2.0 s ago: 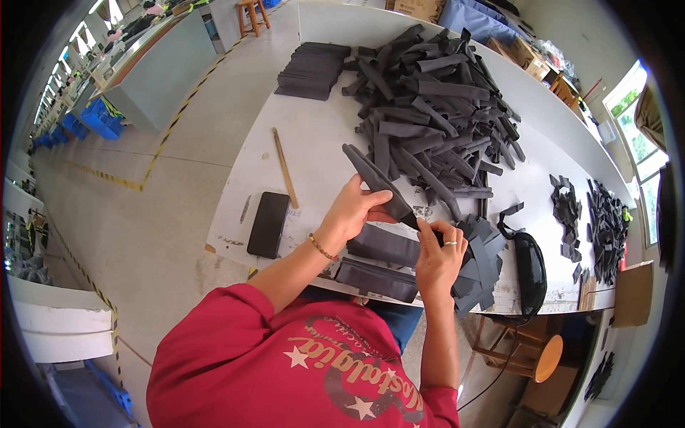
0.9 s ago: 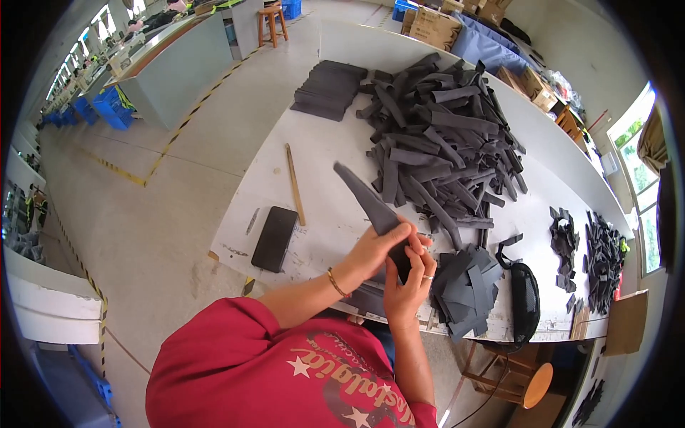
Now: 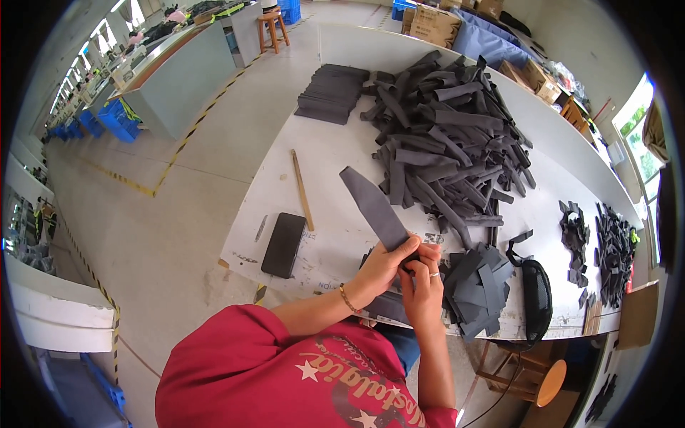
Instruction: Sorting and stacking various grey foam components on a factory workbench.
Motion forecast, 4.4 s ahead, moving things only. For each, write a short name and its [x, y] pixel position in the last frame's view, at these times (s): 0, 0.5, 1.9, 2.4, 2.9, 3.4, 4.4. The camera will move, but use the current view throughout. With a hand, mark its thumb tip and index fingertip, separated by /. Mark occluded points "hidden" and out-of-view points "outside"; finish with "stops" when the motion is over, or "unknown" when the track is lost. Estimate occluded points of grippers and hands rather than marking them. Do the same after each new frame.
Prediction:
grey fabric sleeve: [378, 212] [382, 225] [384, 220] [394, 230] [404, 244] [407, 278] [392, 302]
left hand: [415, 236]/[419, 240] [395, 220]/[407, 218] [382, 208]/[403, 209] [370, 201]/[392, 197] [365, 196]/[376, 200] [378, 249]/[377, 251] [370, 311]/[384, 295]
right hand: [404, 269]/[411, 265] [410, 276]/[419, 277] [407, 259]/[412, 261] [421, 258]/[422, 260] [428, 264]/[432, 267] [447, 287]/[443, 287] [418, 305]/[422, 299]

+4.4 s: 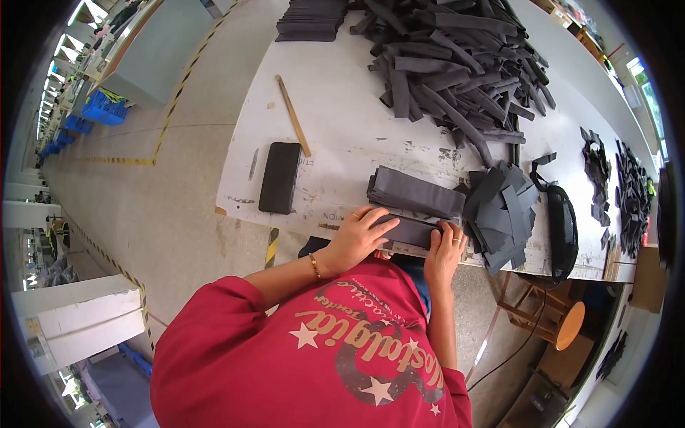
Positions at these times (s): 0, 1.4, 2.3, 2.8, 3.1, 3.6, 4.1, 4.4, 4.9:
grey fabric sleeve: [400, 93] [401, 89] [423, 109] [451, 128] [453, 134] [446, 122] [406, 108] [393, 101] [392, 112]
flat black foam insert: hidden hidden [497, 210] [475, 201] [478, 192] [481, 191] [443, 181] [437, 180] [439, 184]
left hand: [383, 241]/[398, 222] [404, 91]/[389, 90] [420, 125]/[431, 121] [449, 130]/[457, 128] [449, 137]/[459, 133] [455, 143]/[458, 120] [449, 138]/[461, 149] [436, 131]/[447, 142] [434, 138]/[444, 150]
right hand: [438, 232]/[441, 225] [512, 216]/[515, 213] [495, 204]/[504, 208] [467, 212]/[486, 190] [473, 201]/[486, 183] [469, 195]/[493, 171] [434, 192]/[452, 182] [432, 191]/[446, 183] [433, 200]/[447, 189]

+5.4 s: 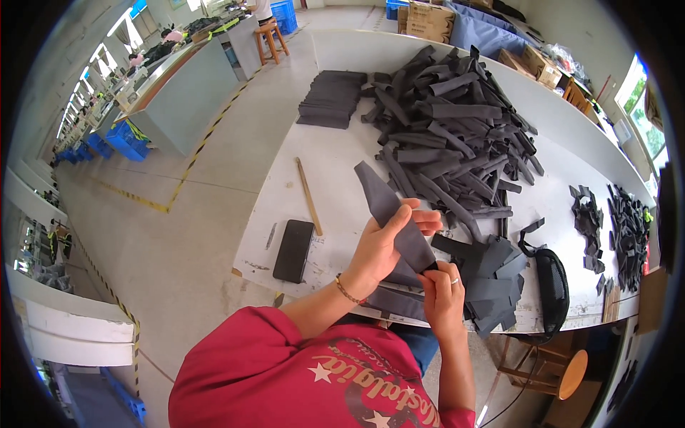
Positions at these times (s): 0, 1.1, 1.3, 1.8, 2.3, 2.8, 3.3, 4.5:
grey fabric sleeve: [395, 217] [391, 225] [401, 228] [403, 233] [394, 231] [402, 240] [409, 239] [411, 268]
left hand: [407, 209]/[423, 213] [401, 224]/[420, 227] [395, 215]/[415, 218] [392, 217]/[412, 222] [397, 219]/[414, 227] [391, 222]/[408, 218] [379, 216]/[388, 214] [390, 250]/[388, 244]
right hand: [421, 275]/[429, 273] [413, 271]/[426, 272] [438, 273]/[445, 269] [426, 268]/[426, 267] [427, 267]/[429, 269] [436, 270]/[439, 271] [439, 269]/[442, 268] [449, 282]/[460, 274]

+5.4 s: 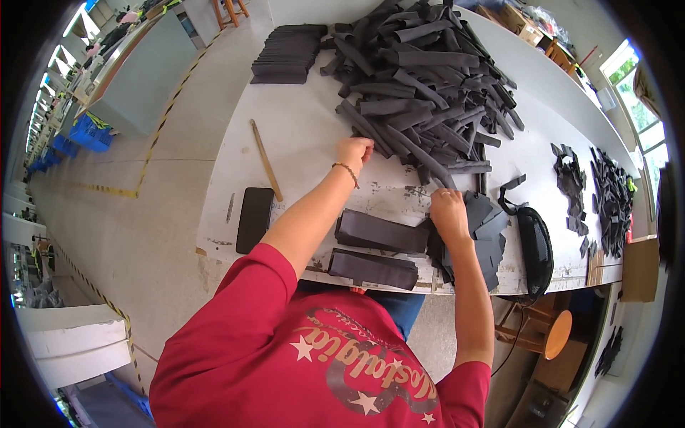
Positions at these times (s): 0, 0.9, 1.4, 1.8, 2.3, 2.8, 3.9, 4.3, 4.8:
grey fabric sleeve: [364, 127] [351, 156] [360, 167] [340, 157] [336, 163] [349, 179] [332, 189] [334, 188] [346, 193]
flat black foam insert: [439, 209] [410, 220] [403, 210] [396, 214] [390, 220] [400, 231] [382, 231] hidden hidden
left hand: [369, 141]/[367, 141] [364, 157]/[365, 153] [374, 171]/[375, 161] [387, 182]/[386, 159] [380, 181]/[399, 182] [376, 177]/[395, 174] [367, 200]/[391, 207] [366, 190]/[390, 194] [339, 173]/[365, 163]
right hand: [436, 206]/[435, 197] [403, 231]/[418, 210] [411, 217]/[414, 209] [390, 215]/[409, 193] [389, 234]/[403, 222] [396, 241]/[405, 235] [385, 245]/[392, 243] [375, 235]/[387, 231] [397, 223]/[403, 219]

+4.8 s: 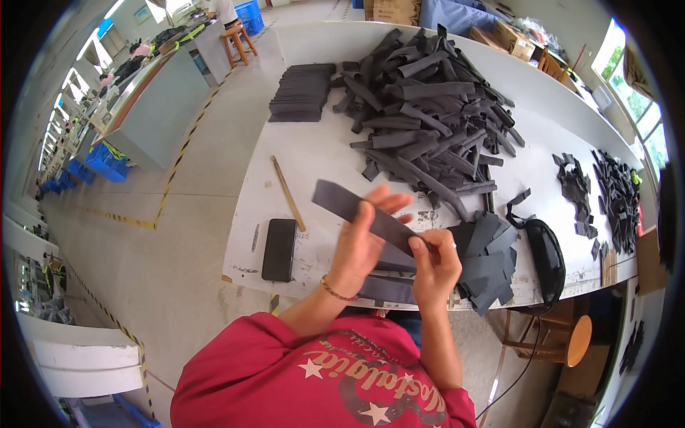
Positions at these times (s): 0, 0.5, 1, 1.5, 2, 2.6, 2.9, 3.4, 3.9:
grey fabric sleeve: [366, 216] [395, 265] [393, 287] stops
grey fabric sleeve: [393, 168] [393, 168] [393, 168] [393, 168] [393, 173] [381, 193] [375, 195] [385, 200] [386, 199]
flat black foam insert: hidden hidden hidden [478, 267] [473, 264] [462, 255] [432, 245] [426, 235] [430, 233]
left hand: [359, 200]/[381, 189] [358, 245]/[362, 245] [365, 276]/[356, 272] [384, 173]/[386, 177] [386, 175]/[387, 177] [385, 192]/[389, 193] [385, 186]/[392, 190] [395, 196]/[403, 201] [398, 196]/[405, 200]
right hand: [413, 242]/[418, 238] [438, 272]/[437, 271] [425, 293]/[435, 288] [485, 279]/[491, 264] [474, 278]/[474, 268] [453, 252]/[468, 246] [431, 261]/[443, 234] [437, 249]/[437, 236] [441, 244]/[439, 231]

